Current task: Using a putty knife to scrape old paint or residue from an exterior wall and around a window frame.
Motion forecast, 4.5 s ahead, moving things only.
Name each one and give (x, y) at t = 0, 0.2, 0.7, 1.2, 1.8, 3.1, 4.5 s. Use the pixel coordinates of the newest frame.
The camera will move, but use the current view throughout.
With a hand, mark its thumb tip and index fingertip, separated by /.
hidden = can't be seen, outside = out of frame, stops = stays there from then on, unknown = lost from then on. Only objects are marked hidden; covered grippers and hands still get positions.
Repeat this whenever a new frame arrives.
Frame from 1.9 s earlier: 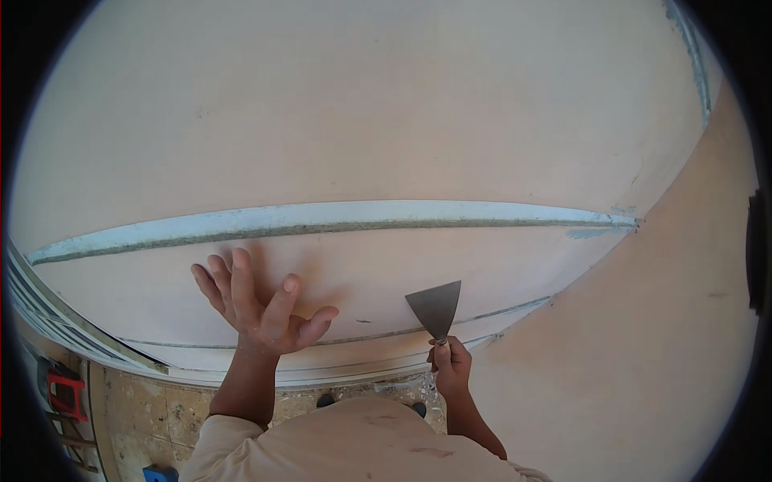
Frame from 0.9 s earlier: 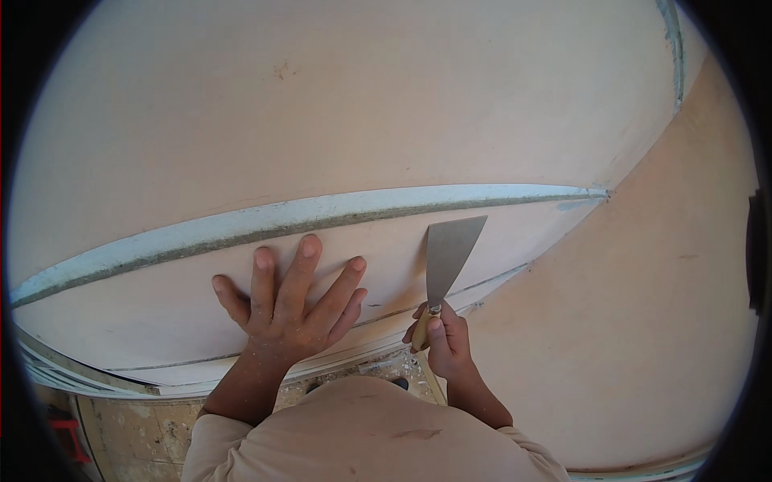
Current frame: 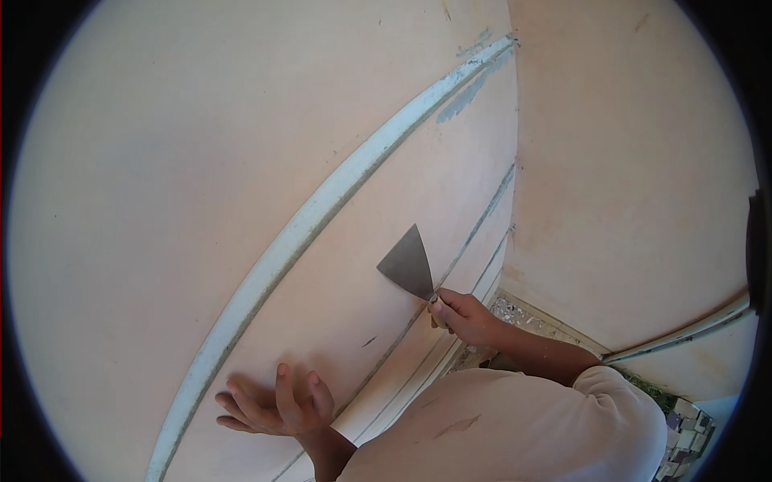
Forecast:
metal putty knife with wooden handle: (415, 272) (424, 214) (447, 169) (466, 174) (474, 150) (383, 325) (273, 438)
left hand: (305, 377)/(281, 365) (297, 371)/(270, 364) (274, 389)/(244, 400) (379, 280)/(346, 276) (374, 281)/(340, 276) (285, 471)/(265, 473) (259, 469)/(215, 475)
right hand: (433, 302)/(434, 313) (439, 254)/(433, 275) (471, 203)/(467, 223) (494, 192)/(494, 202) (499, 175)/(497, 186) (419, 358)/(426, 347) (303, 463)/(288, 451)

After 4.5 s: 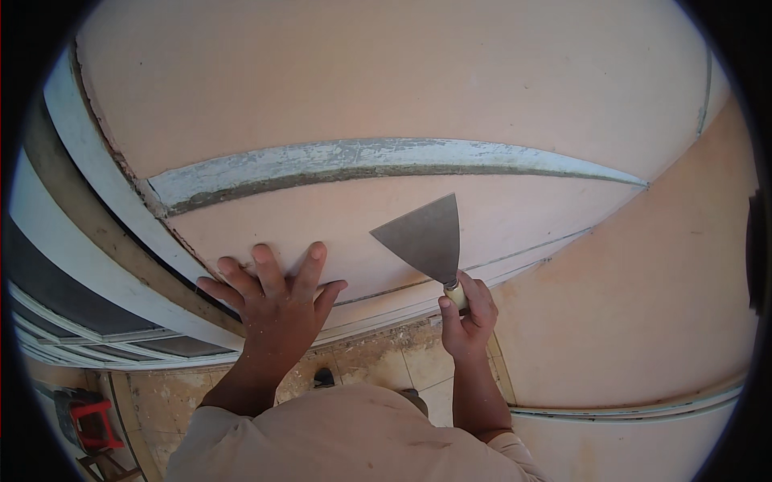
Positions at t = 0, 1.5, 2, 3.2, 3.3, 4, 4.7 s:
metal putty knife with wooden handle: (434, 249) (542, 217) (530, 219) (512, 218) (503, 217) (473, 258) (481, 237)
right hand: (439, 297)/(453, 272) (570, 255)/(590, 230) (556, 260)/(575, 236) (537, 258)/(559, 238) (529, 259)/(552, 239) (452, 293)/(454, 299) (456, 288)/(456, 292)

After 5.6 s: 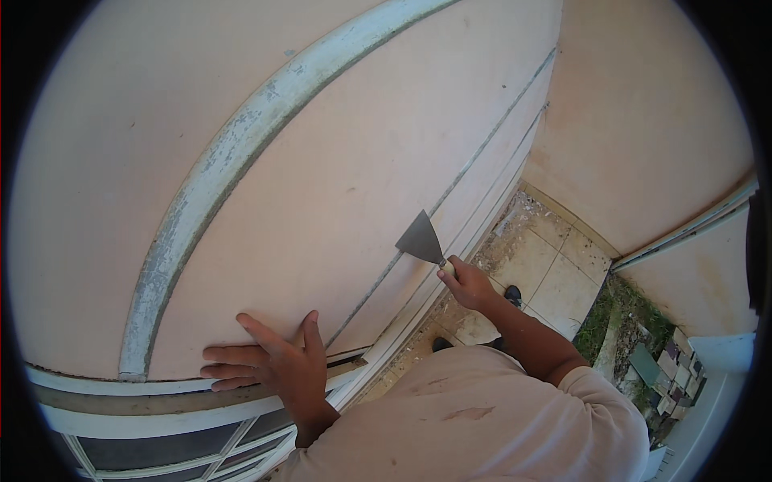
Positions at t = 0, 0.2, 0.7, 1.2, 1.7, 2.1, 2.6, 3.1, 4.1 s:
metal putty knife with wooden handle: (426, 246) (428, 254) (421, 239) (432, 181) (450, 167) (475, 85) (485, 52) (492, 27) (484, 120)
left hand: (311, 313)/(236, 311) (315, 318)/(240, 318) (312, 315)/(238, 315) (307, 308)/(238, 302) (321, 312)/(268, 317) (409, 155)/(413, 118) (383, 137)/(358, 108) (381, 135)/(355, 111) (383, 132)/(384, 101)
right hand: (439, 272)/(447, 268) (438, 280)/(444, 275) (433, 269)/(441, 262) (453, 230)/(461, 232) (473, 201)/(475, 203) (499, 120)/(495, 126) (512, 88)/(504, 96) (518, 64)/(513, 74) (502, 160)/(501, 159)

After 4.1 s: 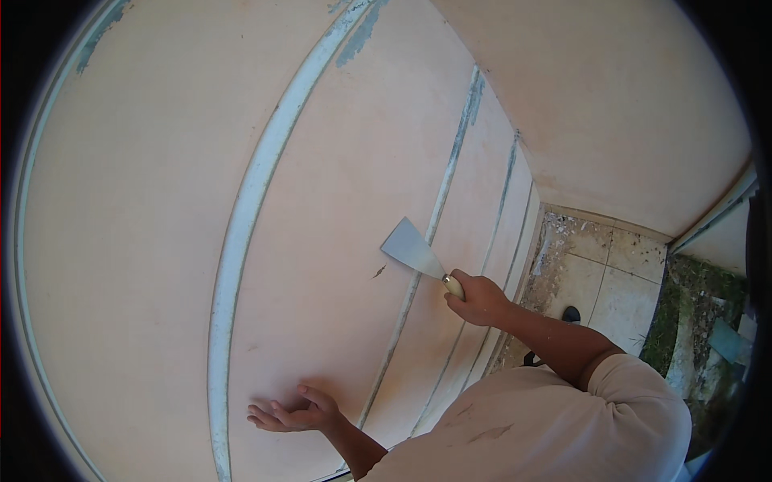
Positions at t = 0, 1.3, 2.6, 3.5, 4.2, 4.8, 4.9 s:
metal putty knife with wooden handle: (420, 255) (409, 355) (468, 189) (445, 154) (414, 116) (483, 177) (484, 186)
left hand: (295, 387)/(270, 400) (368, 420)/(370, 418) (333, 310)/(328, 301) (356, 256)/(350, 251) (362, 240)/(350, 231) (375, 233)/(359, 221) (375, 239)/(360, 227)
right hand: (448, 297)/(454, 287) (398, 386)/(408, 382) (456, 221)/(460, 228) (464, 189)/(464, 178) (444, 150)/(442, 139) (495, 209)/(498, 195) (496, 221)/(500, 204)

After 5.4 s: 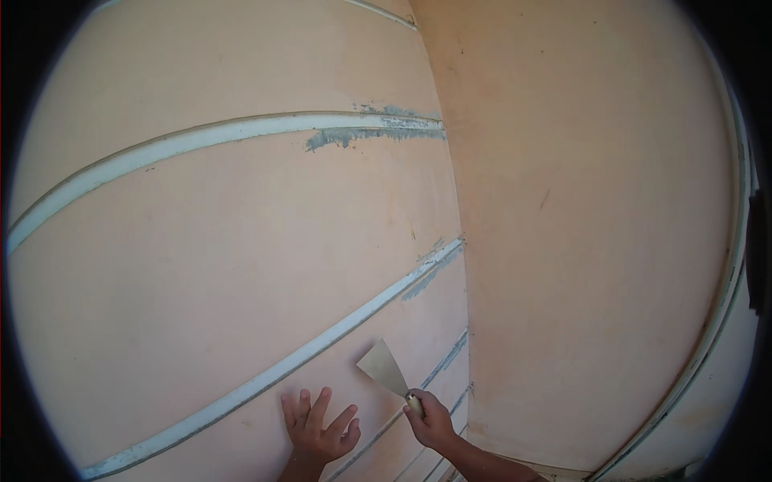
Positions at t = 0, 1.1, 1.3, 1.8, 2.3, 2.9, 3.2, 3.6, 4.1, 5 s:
metal putty knife with wooden handle: (390, 376) (292, 379) (275, 363) (262, 351) (261, 331) (387, 479) (408, 459) (403, 320) (409, 320) (446, 330)
left hand: (348, 419)/(347, 407) (194, 366)/(182, 337) (191, 365)/(179, 336) (191, 361)/(178, 332) (189, 363)/(176, 336) (212, 417)/(192, 397) (278, 450)/(264, 436) (335, 351)/(320, 329) (319, 347)/(290, 329) (316, 347)/(284, 328)
right hand: (408, 408)/(412, 393) (315, 434)/(322, 413) (295, 418)/(302, 393) (286, 397)/(286, 368) (290, 394)/(285, 360) outside outside/(423, 474) (417, 365)/(420, 343) (431, 356)/(431, 335) (461, 357)/(459, 340)

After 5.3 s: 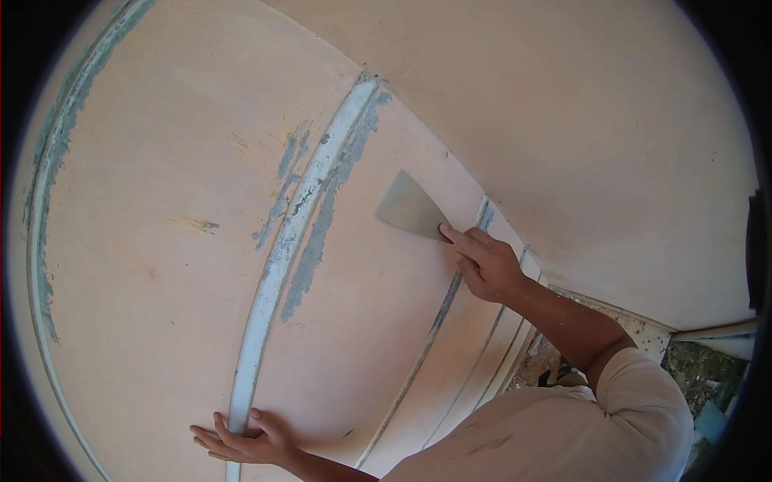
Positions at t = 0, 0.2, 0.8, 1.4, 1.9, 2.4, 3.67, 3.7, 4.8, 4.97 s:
metal putty knife with wooden handle: (419, 213) (400, 182) (429, 217) (446, 237) (509, 285) (441, 385) outside outside outside outside
left hand: (249, 411)/(214, 413) (250, 409)/(216, 412) (249, 406)/(216, 408) (249, 404)/(220, 406) outside/(292, 463) outside outside outside outside outside
right hand: (462, 256)/(446, 228) (456, 234)/(439, 202) (464, 256)/(449, 226) (476, 273)/(468, 246) (527, 310)/(525, 288) (465, 413)/(460, 396) outside outside outside outside

